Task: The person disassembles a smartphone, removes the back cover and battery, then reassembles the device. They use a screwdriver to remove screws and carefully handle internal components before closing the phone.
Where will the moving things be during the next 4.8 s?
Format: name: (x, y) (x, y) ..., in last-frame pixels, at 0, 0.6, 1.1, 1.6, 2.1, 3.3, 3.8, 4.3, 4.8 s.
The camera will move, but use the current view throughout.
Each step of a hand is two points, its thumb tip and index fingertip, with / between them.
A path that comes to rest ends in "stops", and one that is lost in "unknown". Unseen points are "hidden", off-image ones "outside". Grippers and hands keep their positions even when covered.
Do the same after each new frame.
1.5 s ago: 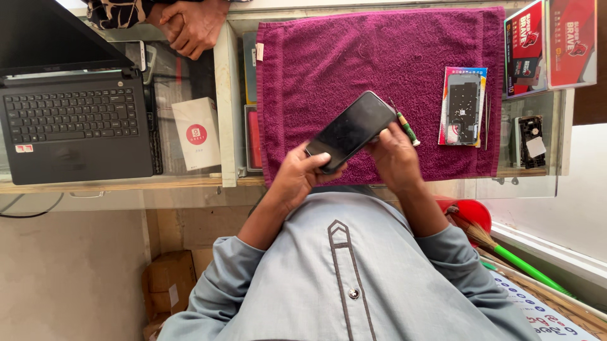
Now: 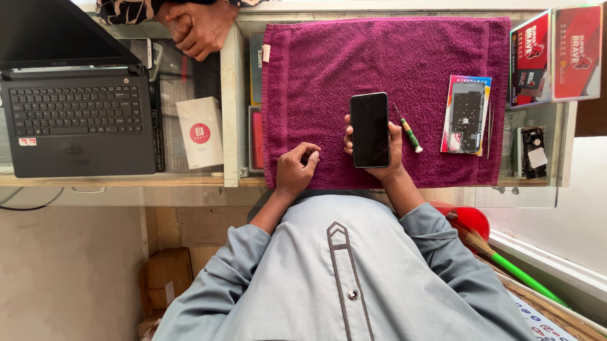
black smartphone: (370, 130) (367, 129) (367, 127) (366, 129) (366, 130) (366, 129) (365, 129) (360, 124) (339, 130)
right hand: (391, 120)/(348, 116) (387, 120)/(347, 115) (388, 117)/(346, 113) (386, 119)/(345, 115) (386, 119)/(346, 114) (386, 120)/(345, 116) (385, 118)/(346, 114) (379, 113)/(346, 106) (355, 121)/(342, 118)

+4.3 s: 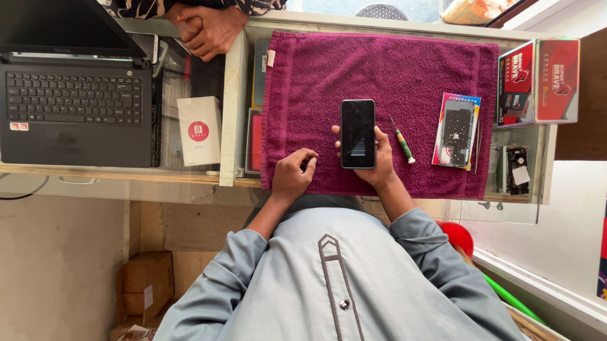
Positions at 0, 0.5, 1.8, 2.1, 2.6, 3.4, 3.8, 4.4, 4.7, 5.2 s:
black smartphone: (358, 134) (337, 139) (328, 119) (327, 120) (323, 121) (286, 87) stops
green and yellow screwdriver: (401, 141) (401, 141) (401, 141) (401, 141) (409, 141) (401, 139) (401, 138) (393, 125) stops
left hand: (314, 158)/(315, 156) (323, 153)/(323, 152) (310, 131)/(314, 128) (310, 130)/(313, 130) (307, 130)/(312, 131) (266, 85)/(267, 84) (330, 151)/(323, 117) (333, 156)/(328, 121) stops
right hand: (377, 124)/(345, 116) (353, 131)/(340, 127) (329, 138)/(342, 112) (389, 138)/(404, 124) (409, 147)/(416, 140) (399, 143)/(405, 139) (399, 143)/(405, 138) (391, 129)/(398, 121) stops

